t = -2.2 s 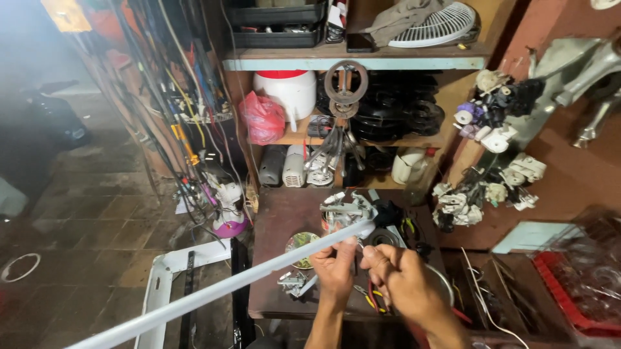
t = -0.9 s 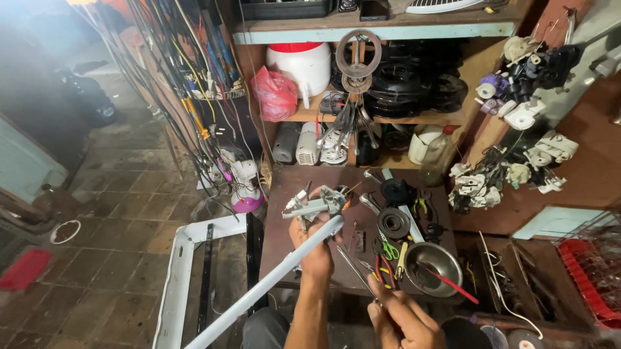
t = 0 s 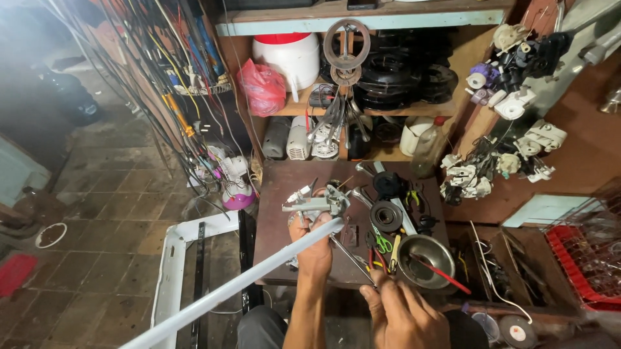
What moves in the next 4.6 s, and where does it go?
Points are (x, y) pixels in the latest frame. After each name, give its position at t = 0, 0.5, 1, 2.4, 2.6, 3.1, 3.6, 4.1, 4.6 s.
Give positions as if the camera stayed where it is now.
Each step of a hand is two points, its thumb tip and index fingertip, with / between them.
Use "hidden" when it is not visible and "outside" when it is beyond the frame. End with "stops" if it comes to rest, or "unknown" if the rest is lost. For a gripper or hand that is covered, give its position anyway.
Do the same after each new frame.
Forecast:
bent gray gas pipe with valve: (238, 282) (236, 282) (209, 287) (240, 291) (240, 292) (246, 302) (269, 306) (285, 307) (275, 306)
red-handled screwdriver: (361, 269) (358, 268) (352, 273) (368, 267) (369, 266) (389, 298) (399, 305) (379, 280) (368, 274)
left hand: (327, 213)/(324, 193) (335, 212)/(333, 195) (331, 216)/(334, 200) (319, 227)/(328, 233) (322, 229)/(327, 233) (331, 242)/(329, 242) (341, 252)/(343, 221) (343, 247)/(332, 220) (339, 247)/(335, 219)
right hand: (367, 286)/(373, 271) (366, 288)/(372, 276) (360, 288)/(358, 301) (377, 282)/(382, 272) (376, 278)/(384, 273) (374, 276)/(378, 297) (377, 281)/(387, 305) (374, 281)/(391, 298) (369, 279)/(378, 288)

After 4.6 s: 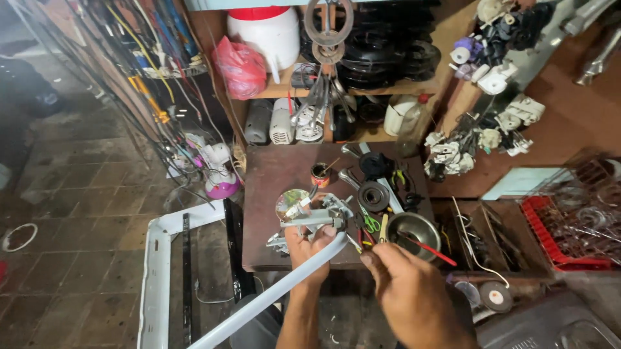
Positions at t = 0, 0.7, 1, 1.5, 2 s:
bent gray gas pipe with valve: (272, 294) (265, 298) (256, 301) (137, 254) (153, 229)
red-handled screwdriver: (365, 255) (367, 256) (391, 302) (348, 241) (336, 241)
left hand: (334, 229)/(328, 202) (337, 236)/(336, 203) (336, 233)/(330, 207) (232, 205)/(272, 180) (222, 196)/(270, 173)
right hand: (365, 260)/(375, 268) (368, 258)/(374, 269) (360, 253)/(364, 275) (351, 240)/(351, 252) (315, 242)/(307, 233)

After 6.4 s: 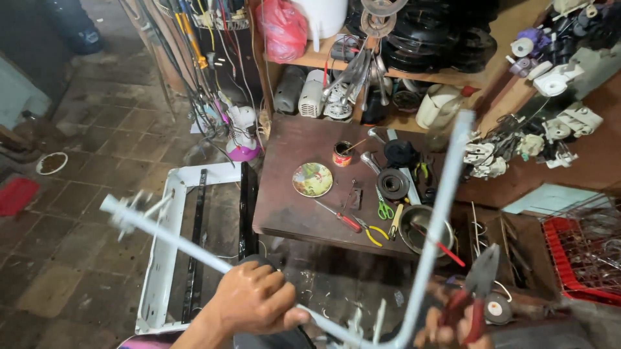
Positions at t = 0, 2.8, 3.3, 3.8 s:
bent gray gas pipe with valve: (315, 318) (449, 229) stops
red-handled combination pliers: (473, 291) outside outside outside
left hand: (308, 315)/(275, 300) (423, 248)/(400, 287) (422, 253)/(427, 283) (420, 252)/(399, 288)
right hand: (442, 333)/(428, 289) outside unknown

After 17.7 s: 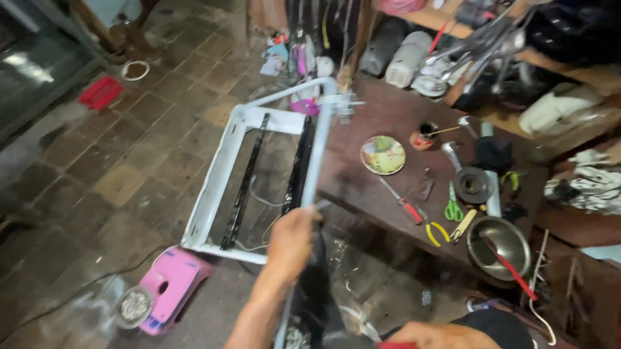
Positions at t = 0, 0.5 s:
bent gray gas pipe with valve: (310, 184) (200, 208)
red-handled combination pliers: (390, 343) (388, 209)
left hand: (309, 208)/(319, 222) (205, 208)/(221, 235)
right hand: (409, 345)/(393, 334) (389, 220)/(396, 205)

